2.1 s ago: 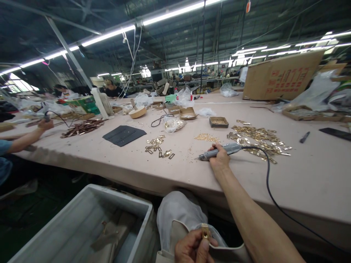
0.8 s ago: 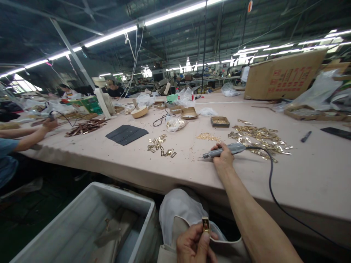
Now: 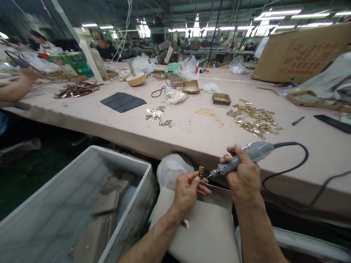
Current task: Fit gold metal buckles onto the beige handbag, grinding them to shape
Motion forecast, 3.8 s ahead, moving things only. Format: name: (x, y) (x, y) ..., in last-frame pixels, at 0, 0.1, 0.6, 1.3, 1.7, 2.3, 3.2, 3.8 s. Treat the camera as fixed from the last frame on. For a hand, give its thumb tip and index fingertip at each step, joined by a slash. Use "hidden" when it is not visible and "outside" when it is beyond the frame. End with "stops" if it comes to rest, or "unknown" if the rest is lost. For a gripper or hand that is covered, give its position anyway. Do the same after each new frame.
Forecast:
grey corded rotary tool: (241, 159) (241, 161) (237, 163) (238, 164) (244, 167) (248, 172) (239, 174) (214, 160)
gold metal buckle: (202, 172) (201, 173) (201, 174) (202, 174) (202, 174) (201, 174) (201, 175) (200, 181)
left hand: (203, 175)/(207, 177) (203, 175)/(207, 176) (202, 176)/(207, 177) (204, 176)/(207, 181) (205, 175)/(206, 180) (205, 175)/(206, 183) (203, 178)/(207, 183) (200, 185)/(205, 185)
right hand: (235, 143)/(238, 149) (234, 145)/(238, 151) (229, 148)/(233, 153) (231, 149)/(235, 155) (235, 152)/(239, 157) (237, 157)/(241, 162) (215, 159)/(218, 162) (194, 163)/(199, 164)

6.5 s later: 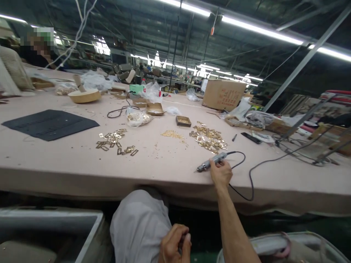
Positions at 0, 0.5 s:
left hand: (187, 235)/(191, 236) (192, 232)/(194, 228)
right hand: (212, 159)/(218, 160) (283, 216)/(290, 215)

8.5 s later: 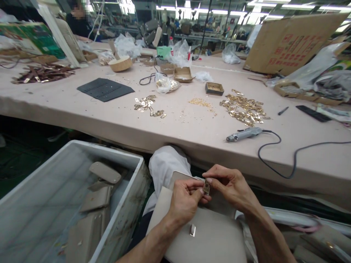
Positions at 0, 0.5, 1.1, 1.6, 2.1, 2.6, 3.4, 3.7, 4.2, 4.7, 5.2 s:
gold buckle plate: (207, 187) (208, 188) (205, 186) (205, 187) (199, 180) (202, 175) stops
left hand: (212, 187)/(210, 185) (213, 190)/(213, 186) (213, 188)/(207, 187) (211, 189)/(208, 187) (204, 181)/(205, 175) (205, 176)/(207, 174) (210, 176)/(205, 173) (207, 176)/(203, 174) (208, 175)/(205, 177) (209, 176)/(204, 179) (206, 176)/(202, 177)
right hand: (207, 179)/(203, 177) (209, 180)/(205, 182) (210, 186)/(204, 187) (217, 199)/(205, 189) (205, 180)/(199, 177) (205, 171)/(199, 166) (203, 172)/(200, 169) (201, 173)/(200, 168) (203, 172)/(202, 167) (203, 171)/(202, 168) (202, 169)/(204, 167)

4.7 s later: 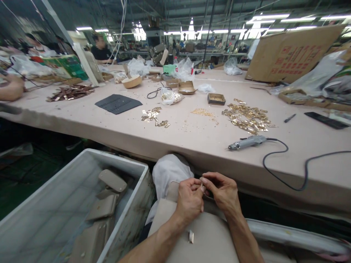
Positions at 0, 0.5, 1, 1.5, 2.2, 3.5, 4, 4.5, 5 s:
beige handbag: (197, 234) (196, 232) (196, 232) (193, 230) (183, 216) (179, 193) (174, 194) (178, 196) (183, 199)
gold buckle plate: (202, 186) (203, 184) (202, 186) (200, 184) (193, 178) stops
gold buckle frame: hidden hidden hidden hidden hidden hidden (165, 127) (163, 122) (198, 157)
left hand: (209, 184)/(205, 188) (206, 184)/(203, 186) (207, 183)/(202, 183) (203, 185)/(204, 192) (194, 180)/(196, 186) (198, 174)/(197, 181) (196, 174)/(193, 180) unknown
right hand: (203, 179)/(203, 176) (203, 177)/(205, 176) (200, 178)/(202, 177) (198, 176)/(200, 180) (184, 131)/(187, 127) (174, 124)/(173, 125) (169, 126)/(168, 125) (168, 123)/(167, 123) (202, 154)/(199, 154)

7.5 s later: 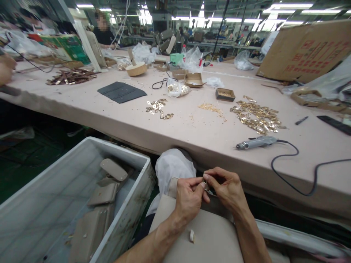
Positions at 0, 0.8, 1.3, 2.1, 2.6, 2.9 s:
left hand: (207, 182)/(212, 185) (211, 180)/(215, 191) stops

